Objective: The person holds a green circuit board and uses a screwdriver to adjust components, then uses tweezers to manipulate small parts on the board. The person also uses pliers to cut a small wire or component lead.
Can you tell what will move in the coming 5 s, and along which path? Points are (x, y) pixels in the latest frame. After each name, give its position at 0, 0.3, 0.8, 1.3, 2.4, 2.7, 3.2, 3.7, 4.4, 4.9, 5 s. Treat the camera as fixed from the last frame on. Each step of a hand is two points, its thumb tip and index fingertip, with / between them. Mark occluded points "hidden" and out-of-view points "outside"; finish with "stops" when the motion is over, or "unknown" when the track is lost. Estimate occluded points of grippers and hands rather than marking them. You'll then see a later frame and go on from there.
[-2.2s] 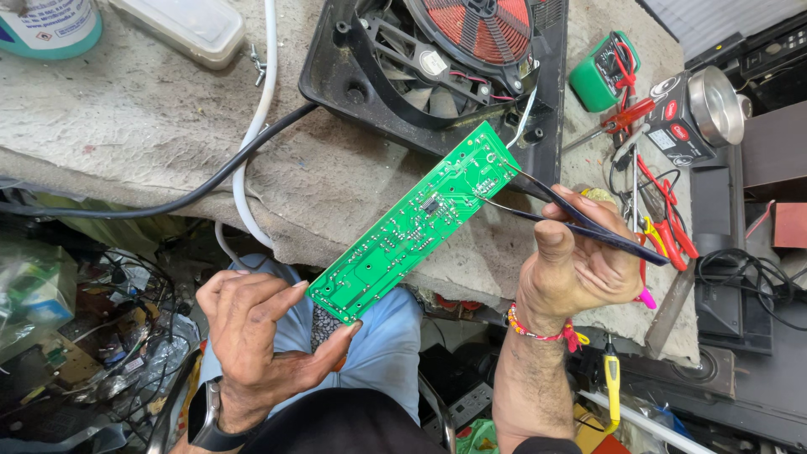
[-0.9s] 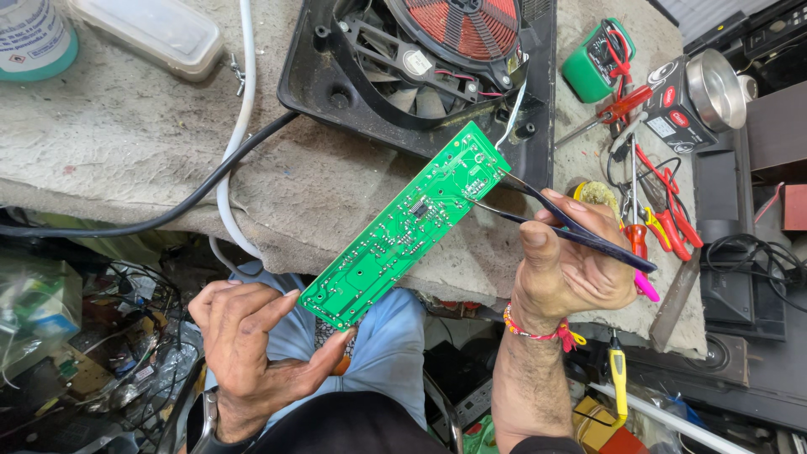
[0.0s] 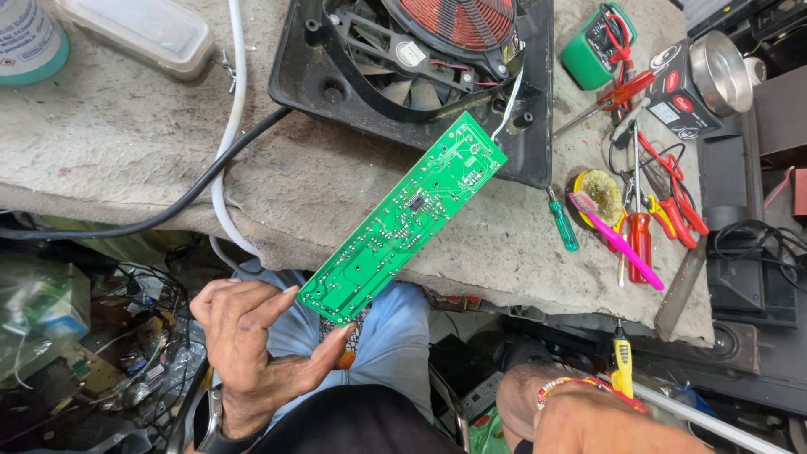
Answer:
right hand: (620, 397)/(611, 342) (590, 416)/(581, 359) (587, 419)/(580, 356) (650, 373)/(649, 308) (524, 235)/(566, 207) (530, 237)/(572, 206) (537, 243)/(581, 211) (533, 244)/(579, 212) (531, 241)/(573, 213) (529, 244)/(568, 219) (526, 247)/(566, 220)

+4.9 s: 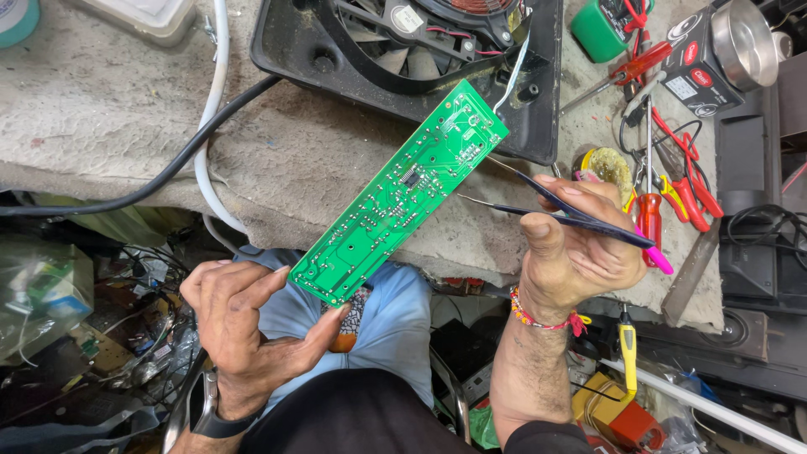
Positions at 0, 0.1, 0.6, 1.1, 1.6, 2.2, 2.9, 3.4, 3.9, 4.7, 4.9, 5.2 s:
green circuit board: (400, 193) (399, 193) (405, 189) (408, 189) (405, 187) (407, 189) (407, 191) (412, 195) (448, 237) (418, 206) (423, 189) (428, 190)
dark blue tweezers: (567, 212) (564, 214) (557, 228) (548, 230) (551, 234) (535, 232) (532, 228) (617, 246) (629, 228) (624, 238) (601, 245) (562, 246)
left hand: (345, 305)/(282, 274) (347, 305)/(282, 274) (350, 304)/(289, 274) (351, 301)/(291, 273) (351, 300)/(291, 272) (351, 301)/(292, 273) (351, 302)/(292, 274) (336, 304)/(298, 297) (342, 301)/(378, 339) (361, 325)/(326, 304) (362, 300)/(310, 269) (361, 293)/(308, 263)
right hand: (525, 219)/(570, 192) (522, 222)/(567, 193) (516, 242)/(563, 204) (496, 247)/(544, 205) (509, 248)/(556, 214) (500, 229)/(544, 217) (496, 219)/(535, 210) (599, 255)/(618, 227) (648, 255)/(646, 235) (625, 255)/(631, 235) (589, 264)/(612, 235) (534, 258)/(576, 227)

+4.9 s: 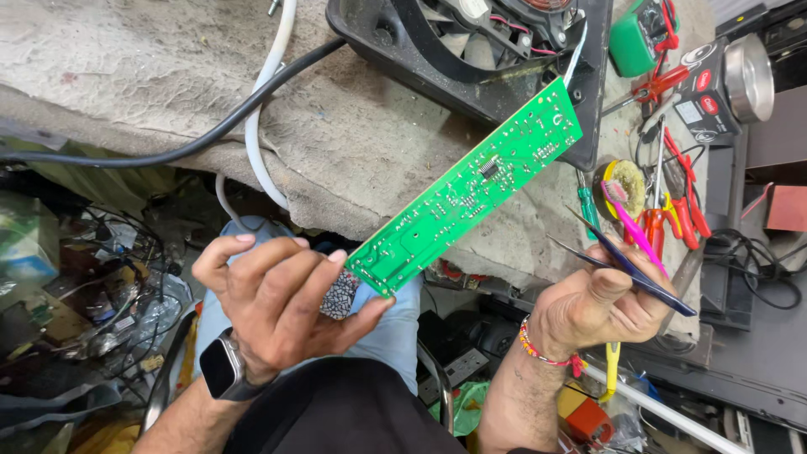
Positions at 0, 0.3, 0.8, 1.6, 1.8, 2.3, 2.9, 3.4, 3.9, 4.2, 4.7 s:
green circuit board: (467, 188) (470, 190) (477, 187) (481, 182) (482, 184) (482, 185) (481, 185) (482, 184) (480, 182) stops
dark blue tweezers: (625, 266) (593, 263) (574, 257) (565, 254) (566, 255) (568, 262) (565, 260) (611, 253) (592, 225) (594, 231) (595, 232)
left hand: (382, 295)/(339, 257) (379, 287)/(335, 250) (387, 288)/(340, 248) (393, 287)/(344, 247) (391, 287)/(344, 247) (390, 288)/(341, 248) (389, 287)/(341, 248) (390, 288)/(341, 246) (384, 284)/(336, 241) (383, 284)/(335, 241) (390, 292)/(342, 254)
right hand: (617, 284)/(632, 258) (567, 272)/(605, 246) (539, 264)/(584, 239) (526, 257)/(577, 233) (527, 257)/(577, 234) (526, 263)/(576, 238) (524, 262)/(576, 237) (582, 269)/(609, 240) (554, 231)/(571, 205) (551, 238)/(573, 211) (553, 237)/(581, 209)

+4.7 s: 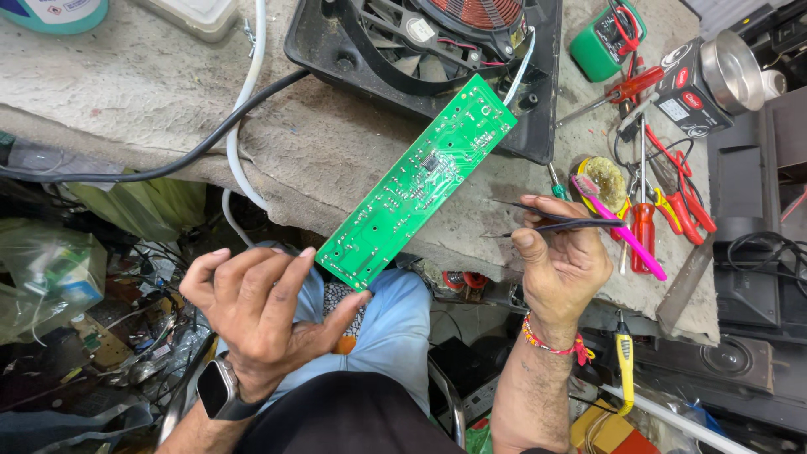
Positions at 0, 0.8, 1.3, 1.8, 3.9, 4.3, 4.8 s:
green circuit board: (417, 183) (455, 211) (455, 211) (455, 211) (489, 203) (501, 225) (501, 230)
dark blue tweezers: (559, 221) (623, 235) (612, 238) (632, 244) (498, 320) (541, 331) (535, 341)
left hand: (363, 289)/(311, 255) (335, 199)/(313, 179) (359, 296)/(344, 264) (431, 442)/(428, 395) (482, 85)/(460, 80) (478, 104)/(468, 100) (507, 105)/(468, 116)
right hand: (519, 229)/(545, 201) (591, 241)/(618, 212) (600, 247)/(625, 220) (616, 248)/(632, 222) (480, 319)/(468, 315) (523, 323)/(515, 319) (524, 327)/(518, 322)

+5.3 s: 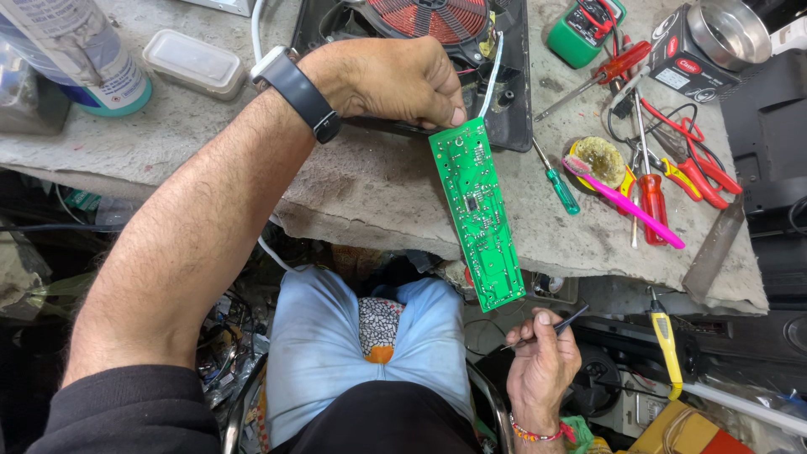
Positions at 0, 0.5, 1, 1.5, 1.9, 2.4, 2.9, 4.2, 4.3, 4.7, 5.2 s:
green circuit board: (478, 214) (478, 209) (478, 207) (481, 204) (472, 199) (469, 196) (475, 188) (468, 184) stops
dark blue tweezers: (559, 327) (584, 348) (592, 351) (626, 319) (618, 243) (629, 252) (637, 252) (540, 224) (540, 224) (547, 222) (545, 217)
right hand: (544, 313)/(539, 309) (604, 341)/(577, 325) (619, 350)/(587, 331) (630, 328)/(619, 299) (585, 242)/(611, 220) (586, 249)/(616, 225) (594, 239)/(629, 234) (499, 206)/(519, 200) stops

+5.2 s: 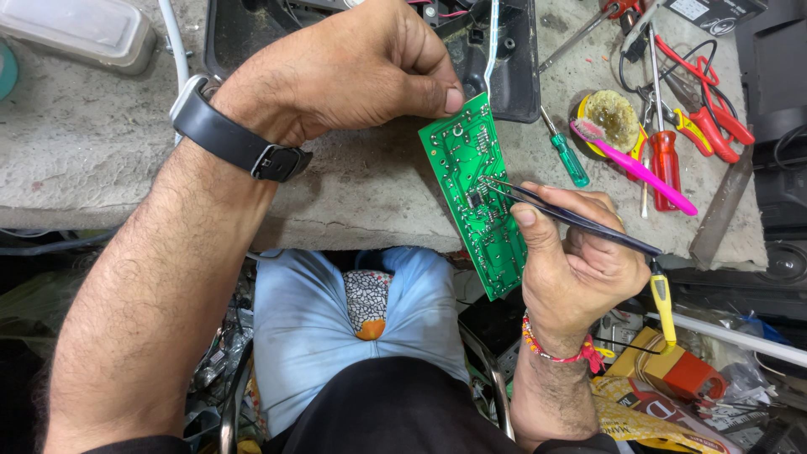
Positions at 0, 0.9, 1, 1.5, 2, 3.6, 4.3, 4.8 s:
dark blue tweezers: (574, 218) (574, 220) (573, 214) (582, 227) (572, 222) (684, 339) (563, 319) (557, 321)
left hand: (459, 106)/(454, 117) (458, 107)/(453, 118) (458, 106)/(453, 118) (452, 109)/(451, 112) (454, 109)/(450, 117) (469, 130)/(464, 137) unknown
right hand: (518, 202)/(545, 193) (518, 200)/(541, 194) (520, 202)/(544, 193) (527, 211)/(557, 200) (518, 207)/(545, 198) (658, 337)/(650, 319) (501, 297)/(554, 272) (498, 297)/(543, 268)

